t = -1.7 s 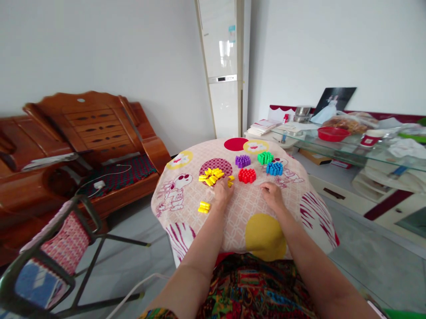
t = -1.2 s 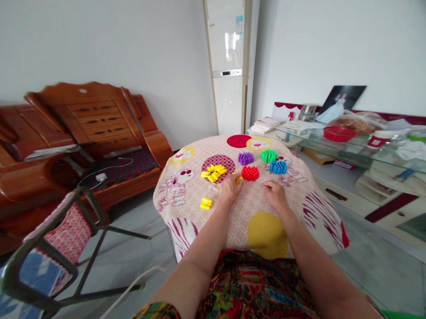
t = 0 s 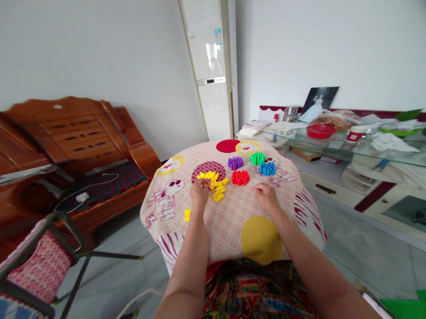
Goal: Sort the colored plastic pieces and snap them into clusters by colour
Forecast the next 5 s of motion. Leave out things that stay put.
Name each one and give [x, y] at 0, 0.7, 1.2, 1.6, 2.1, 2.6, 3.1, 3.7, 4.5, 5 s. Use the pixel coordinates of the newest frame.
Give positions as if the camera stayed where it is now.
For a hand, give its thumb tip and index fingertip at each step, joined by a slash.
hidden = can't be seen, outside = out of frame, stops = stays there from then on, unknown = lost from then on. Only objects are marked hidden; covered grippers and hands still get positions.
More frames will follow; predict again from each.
yellow plastic piece cluster: hidden hidden [244, 192] [246, 193] [255, 186] [261, 182] stops
yellow plastic piece: hidden hidden hidden hidden hidden hidden hidden [218, 179] [241, 192] [245, 187]
left hand: [203, 186]/[207, 181] [220, 197]/[218, 185] [249, 196]/[248, 182] [250, 197]/[250, 184] [244, 190]/[246, 187] [211, 182]/[212, 174] [212, 186]/[215, 177] [219, 179]/[219, 175] [236, 193]/[244, 187] [241, 189]/[245, 188]
right hand: [258, 191]/[253, 193] [257, 190]/[252, 188] [250, 192]/[242, 188] [248, 199]/[241, 194] [253, 190]/[254, 191] [257, 184]/[259, 186] [262, 183]/[259, 179] [264, 186]/[262, 184] stops

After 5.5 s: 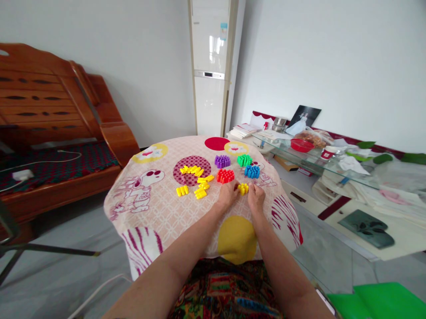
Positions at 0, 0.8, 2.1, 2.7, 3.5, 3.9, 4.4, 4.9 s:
yellow plastic piece: [184, 170] [184, 170] [187, 171] [236, 186] hidden hidden hidden hidden
yellow plastic piece: hidden hidden [188, 179] [188, 179] [188, 179] [188, 178] [226, 183] [234, 193]
left hand: [237, 190]/[239, 188] [205, 171]/[205, 166] [183, 173]/[183, 172] [230, 189]/[233, 186] [210, 179]/[213, 174] [189, 181]/[187, 178] [220, 185]/[225, 181] [230, 195]/[234, 192]

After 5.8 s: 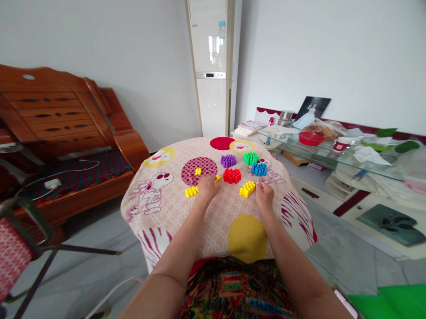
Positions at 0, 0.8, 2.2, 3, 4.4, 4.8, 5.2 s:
yellow plastic piece: hidden [231, 187] [235, 188] [238, 178] hidden hidden hidden
yellow plastic piece: [199, 189] [199, 189] [199, 189] [199, 189] [207, 181] [247, 189] hidden
left hand: [217, 184]/[216, 180] [228, 185]/[230, 182] [233, 189]/[232, 188] [236, 184]/[237, 182] [209, 184]/[209, 182] [249, 192]/[248, 192] [253, 192]/[252, 191]

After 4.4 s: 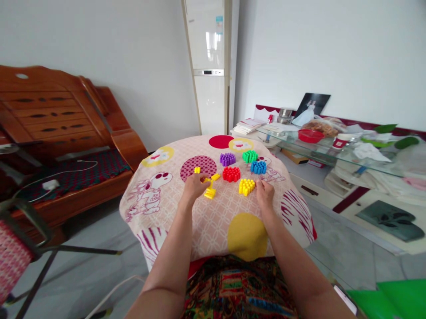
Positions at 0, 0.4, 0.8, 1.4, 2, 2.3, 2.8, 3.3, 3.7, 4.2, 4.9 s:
yellow plastic piece: [206, 180] [247, 187] hidden hidden hidden hidden hidden hidden hidden hidden hidden
yellow plastic piece: [210, 193] [210, 193] [210, 193] [214, 190] [231, 184] [237, 183] [237, 186] [236, 188] [233, 190] [236, 182] [238, 185]
left hand: [209, 183]/[209, 181] [248, 190]/[248, 190] [252, 190]/[252, 189] [214, 191]/[216, 190] [231, 184]/[228, 185] [238, 182]/[235, 185] [236, 184]/[235, 185] [234, 183]/[235, 182] [230, 187]/[233, 185] [233, 186]/[232, 184] [235, 188]/[236, 185]

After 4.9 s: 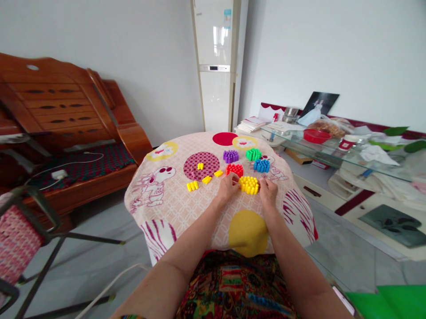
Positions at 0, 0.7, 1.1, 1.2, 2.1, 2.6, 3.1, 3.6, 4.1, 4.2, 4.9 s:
yellow plastic piece: [218, 173] [218, 173] [218, 173] [218, 173] [218, 173] [218, 173] [219, 172] [223, 182] [242, 186] [244, 187] hidden
ridged yellow plastic piece: [192, 186] [194, 185] [199, 182] [207, 180] [239, 187] stops
yellow plastic piece: [207, 180] [207, 180] [207, 180] [207, 180] [207, 180] [207, 180] [207, 180] [207, 180] [207, 180] [207, 180] [215, 183]
left hand: [237, 186]/[239, 182] [195, 185]/[193, 181] [201, 185]/[201, 178] [209, 184]/[210, 179] [235, 188]/[236, 184] [229, 184]/[231, 179] [218, 175]/[220, 171] [223, 184]/[223, 182] [241, 188]/[242, 186] [243, 189]/[244, 188] [215, 176]/[215, 173]

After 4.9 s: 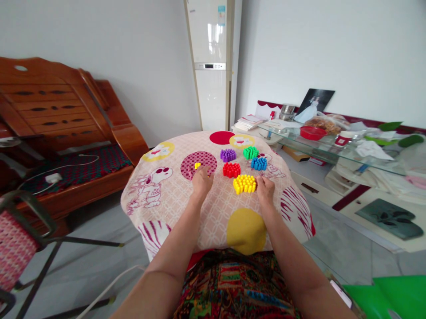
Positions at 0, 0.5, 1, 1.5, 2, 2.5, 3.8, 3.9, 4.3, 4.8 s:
yellow plastic piece: [212, 182] [218, 184] [221, 192] [242, 189] hidden hidden hidden hidden hidden hidden
left hand: [213, 175]/[213, 172] [215, 180]/[217, 177] [222, 188]/[222, 189] [244, 191]/[244, 189] [210, 168]/[210, 161] [199, 167]/[201, 165] [199, 174]/[200, 175] stops
right hand: [259, 178]/[258, 185] [259, 178]/[258, 185] [259, 178]/[258, 185] [259, 178]/[257, 184] [259, 178]/[258, 185] [259, 178]/[259, 186] [263, 179]/[258, 183] [265, 182]/[259, 189] [257, 189]/[252, 199] [263, 185]/[260, 184]

